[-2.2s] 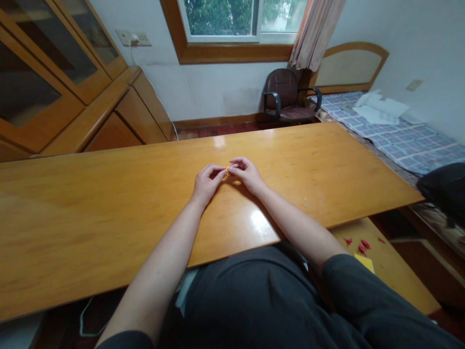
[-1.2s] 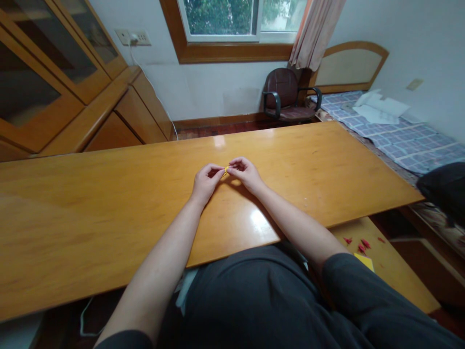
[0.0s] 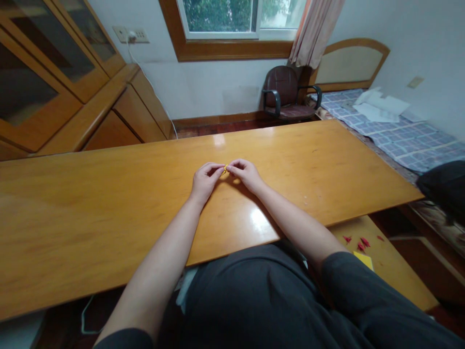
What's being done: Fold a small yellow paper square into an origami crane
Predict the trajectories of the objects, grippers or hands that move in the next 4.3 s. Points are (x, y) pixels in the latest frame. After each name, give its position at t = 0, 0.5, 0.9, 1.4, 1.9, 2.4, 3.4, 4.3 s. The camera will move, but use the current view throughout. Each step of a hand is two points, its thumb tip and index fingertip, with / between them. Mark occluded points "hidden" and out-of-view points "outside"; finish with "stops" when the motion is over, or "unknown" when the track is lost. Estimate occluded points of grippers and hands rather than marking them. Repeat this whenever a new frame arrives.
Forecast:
left hand: (224, 170)/(225, 168) (224, 169)/(225, 168) (225, 170)/(225, 168) (225, 170)/(223, 168) (221, 168)/(216, 165) (222, 170)/(216, 166) (223, 169)/(222, 166) (224, 169)/(217, 168)

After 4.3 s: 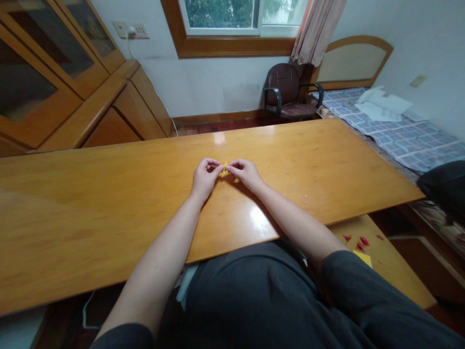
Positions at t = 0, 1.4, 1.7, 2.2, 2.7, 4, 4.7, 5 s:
left hand: (224, 167)/(217, 165) (224, 166)/(223, 168) (225, 167)/(224, 169) (226, 168)/(225, 170) (225, 169)/(224, 170) (229, 171)/(226, 172) (229, 174)/(225, 169) (229, 175)/(225, 169)

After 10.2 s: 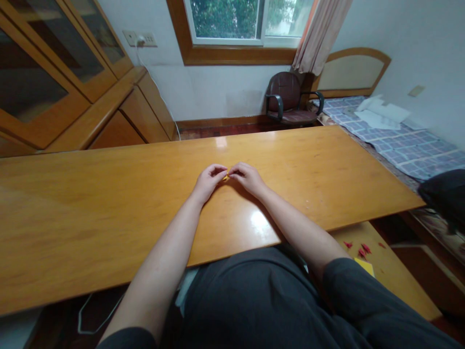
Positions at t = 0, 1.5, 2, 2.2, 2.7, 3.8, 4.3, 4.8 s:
right hand: (230, 176)/(229, 176) (230, 176)/(232, 167) (231, 173)/(233, 169) (231, 172)/(232, 167) (231, 172)/(233, 169) (231, 172)/(232, 172) (230, 174)/(232, 168) (231, 174)/(235, 166)

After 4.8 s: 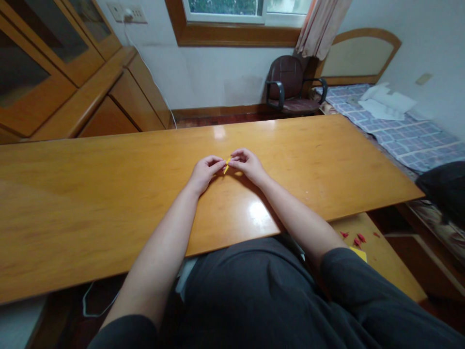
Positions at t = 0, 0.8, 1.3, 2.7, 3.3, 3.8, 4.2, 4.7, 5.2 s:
right hand: (229, 164)/(233, 157) (229, 163)/(231, 157) (227, 165)/(230, 168) stops

